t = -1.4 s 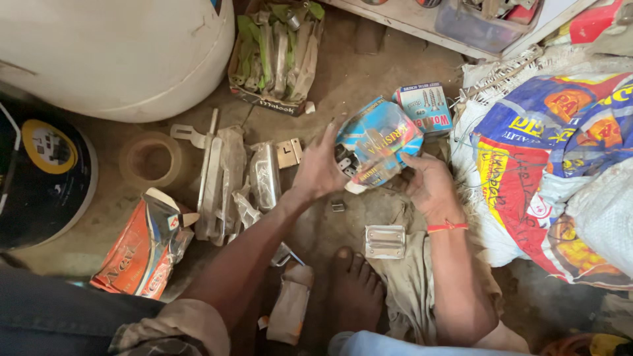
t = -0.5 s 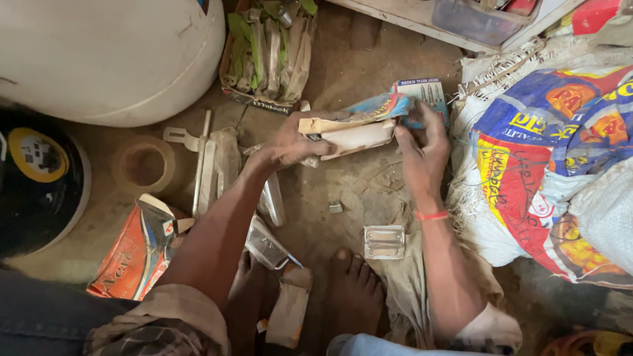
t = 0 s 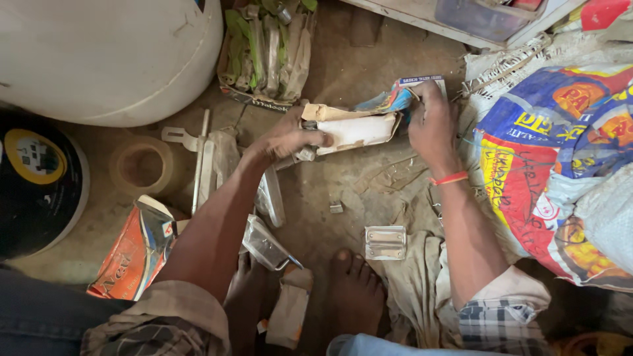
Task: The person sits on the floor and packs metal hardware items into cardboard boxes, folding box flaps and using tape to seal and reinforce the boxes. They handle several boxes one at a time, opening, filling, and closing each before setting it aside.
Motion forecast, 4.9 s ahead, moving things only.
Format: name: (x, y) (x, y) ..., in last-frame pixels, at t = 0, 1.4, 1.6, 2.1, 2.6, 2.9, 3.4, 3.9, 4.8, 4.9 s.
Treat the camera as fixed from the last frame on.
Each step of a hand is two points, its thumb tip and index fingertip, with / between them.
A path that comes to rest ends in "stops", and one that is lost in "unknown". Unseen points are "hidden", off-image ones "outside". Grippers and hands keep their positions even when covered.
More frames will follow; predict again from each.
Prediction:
blue Krishna cardboard box: (356, 124) (344, 127) (349, 128) (357, 135) (353, 138) (347, 140) (346, 141) (350, 158) (342, 181) (345, 171)
left hand: (328, 143)/(336, 118) (315, 138)/(322, 126) (317, 138)/(325, 123) (330, 137)/(340, 126) (336, 138)/(336, 120) (337, 148)/(333, 117) (337, 152)/(348, 119) (330, 175)/(355, 147) (328, 194)/(355, 139) (327, 190)/(347, 131)
right hand: (422, 103)/(414, 89) (396, 129)/(388, 123) (398, 141)/(399, 121) (379, 161)/(402, 124) (388, 164)/(369, 143) (388, 171)/(365, 149) (383, 165)/(362, 147) (360, 189)/(361, 180) (334, 196)/(375, 156) (338, 188)/(373, 142)

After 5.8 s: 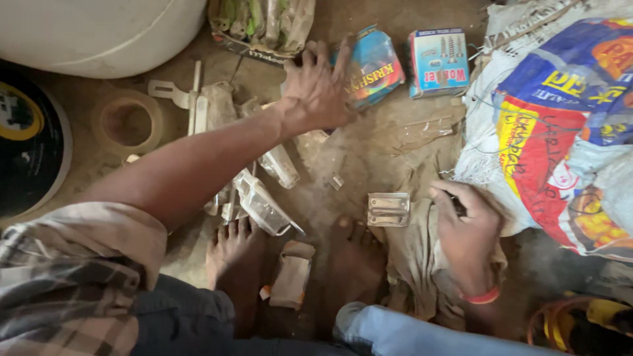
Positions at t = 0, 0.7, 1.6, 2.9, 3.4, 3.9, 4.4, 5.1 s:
blue Krishna cardboard box: (362, 75) (284, 97) stops
roll of clear packing tape: (129, 123) (129, 123) (335, 111) (410, 61) (374, 87) (421, 53) (372, 79) (418, 7)
left hand: (356, 119)/(342, 36) (262, 113)/(265, 79) (303, 101)/(319, 75) (340, 71)/outside (313, 98)/(392, 24) outside outside outside
right hand: (436, 190)/(440, 182) (363, 206)/(345, 197) (357, 151)/(340, 40) (404, 135)/(447, 57) (393, 167)/(385, 123) (404, 129)/(403, 104) (394, 136)/(381, 90) (435, 53)/outside

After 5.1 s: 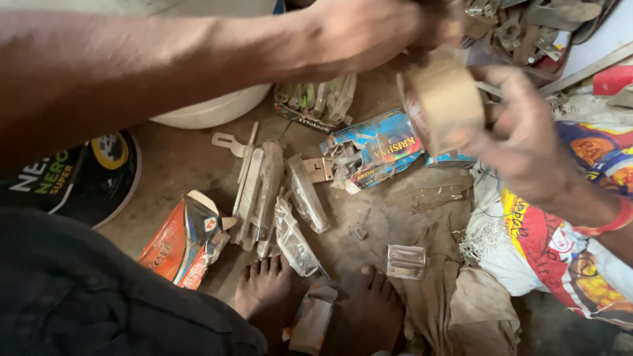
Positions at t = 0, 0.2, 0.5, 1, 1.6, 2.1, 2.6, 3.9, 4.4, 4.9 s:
blue Krishna cardboard box: (374, 150) (374, 150) (374, 150) (374, 150) (374, 150) (374, 150) (374, 150) (389, 146) (389, 143) (378, 140)
roll of clear packing tape: (441, 104) (433, 99) (433, 135) (418, 196) (411, 200) (398, 187) (397, 187) (404, 194) (410, 205) (407, 163)
left hand: (407, 45)/(417, 57) (425, 64)/(432, 72) (443, 126)/(455, 129) (382, 135)/(398, 148) (403, 146)/(388, 131) (381, 129)/(376, 127) (369, 127)/(362, 115) (365, 169)/(379, 138) (375, 173)/(387, 119) (361, 170)/(371, 117)
right hand: (452, 134)/(465, 70) (491, 104)/(506, 41) (450, 169)/(446, 100) (417, 166)/(407, 166) (408, 173)/(401, 166) (397, 156)/(389, 165) (393, 153)/(392, 163) (407, 180)/(405, 183) (410, 192)/(407, 197) (416, 140)/(409, 151)

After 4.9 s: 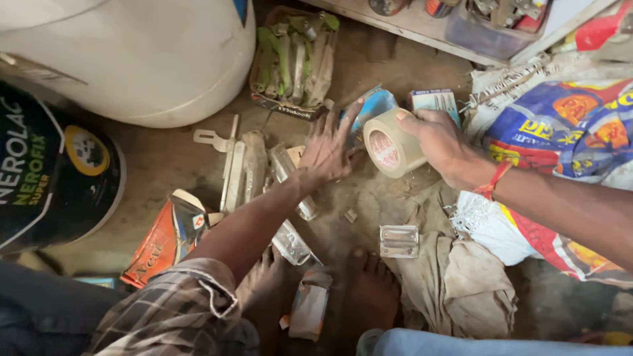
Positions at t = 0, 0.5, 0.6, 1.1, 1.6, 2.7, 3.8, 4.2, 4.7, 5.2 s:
blue Krishna cardboard box: (360, 121) (354, 130) (356, 125) (361, 124) (373, 138) (373, 138) (385, 145) (381, 135) (379, 139) (393, 153)
roll of clear packing tape: (395, 142) (391, 114) (395, 124) (400, 129) (419, 129) (420, 178) (407, 197) (403, 183) (392, 222) (387, 196)
left hand: (352, 154)/(355, 100) (353, 149)/(344, 87) (351, 150)/(345, 87) (371, 156)/(358, 95) (380, 114)/(379, 127) (359, 105)/(346, 101) (358, 172)/(359, 117) (360, 159)/(359, 119) (357, 163)/(350, 156) (356, 171)/(370, 161)
right hand: (401, 118)/(397, 130) (397, 87)/(392, 96) (397, 97)/(393, 108) (416, 101)/(407, 109) (447, 118)/(427, 116) (409, 144)/(411, 164) (404, 195)/(400, 198) (410, 173)/(400, 174) (400, 200)/(389, 211) (376, 195)/(371, 192)

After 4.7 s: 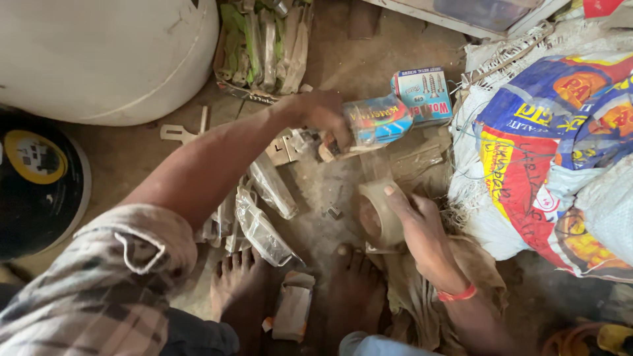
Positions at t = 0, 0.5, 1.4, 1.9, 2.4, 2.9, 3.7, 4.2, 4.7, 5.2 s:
blue Krishna cardboard box: (366, 125) (376, 145) (367, 164) (363, 126) (357, 131) (365, 133) (364, 143) stops
roll of clear packing tape: (382, 214) (375, 188) (387, 78) (394, 74) (386, 162) (397, 173) (398, 181) (397, 184) (403, 185) (422, 203)
left hand: (344, 152)/(337, 143) (339, 164)/(355, 152) (338, 158)/(352, 126) (367, 150)/(340, 81) (359, 126)/(375, 107) (360, 127)/(353, 108) (370, 157)/(368, 150) (389, 138)/(393, 137) (376, 136)/(383, 127) (369, 143)/(391, 134)
right hand: (389, 190)/(379, 201) (363, 186)/(359, 182) (425, 51)/(383, 46) (422, 40)/(393, 39) (416, 128)/(375, 140) (409, 145)/(404, 138) (414, 165)/(402, 147) (402, 166)/(410, 148) (408, 165)/(419, 147) (428, 178)/(437, 165)

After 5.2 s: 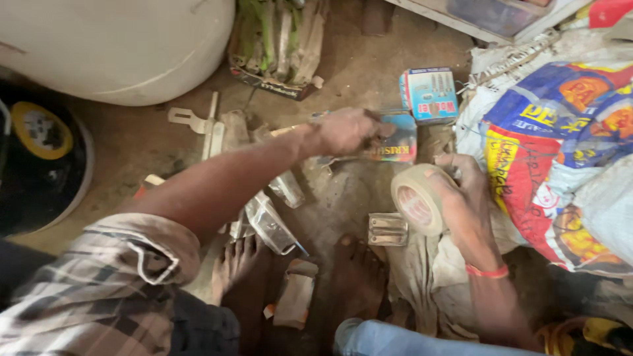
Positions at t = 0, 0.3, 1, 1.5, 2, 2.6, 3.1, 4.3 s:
blue Krishna cardboard box: (376, 140) (376, 140) (375, 138) (360, 117) (354, 124) (368, 133) (388, 119) (439, 76)
roll of clear packing tape: (423, 199) (425, 226) (426, 201) (436, 200) (436, 200) hidden hidden hidden
left hand: (372, 140)/(394, 132) (384, 114)/(376, 124) (379, 135)/(378, 102) (363, 140)/(336, 91) (355, 103)/(347, 102) (366, 112)/(377, 132) (385, 106)/(387, 123) (427, 99)/(407, 80)
right hand: (429, 175)/(437, 164) (431, 217)/(440, 195) (401, 216)/(424, 196) (365, 205)/(376, 187) (383, 123)/(368, 126) (401, 119)/(374, 126) (403, 127)/(392, 116) (392, 153)/(442, 102)

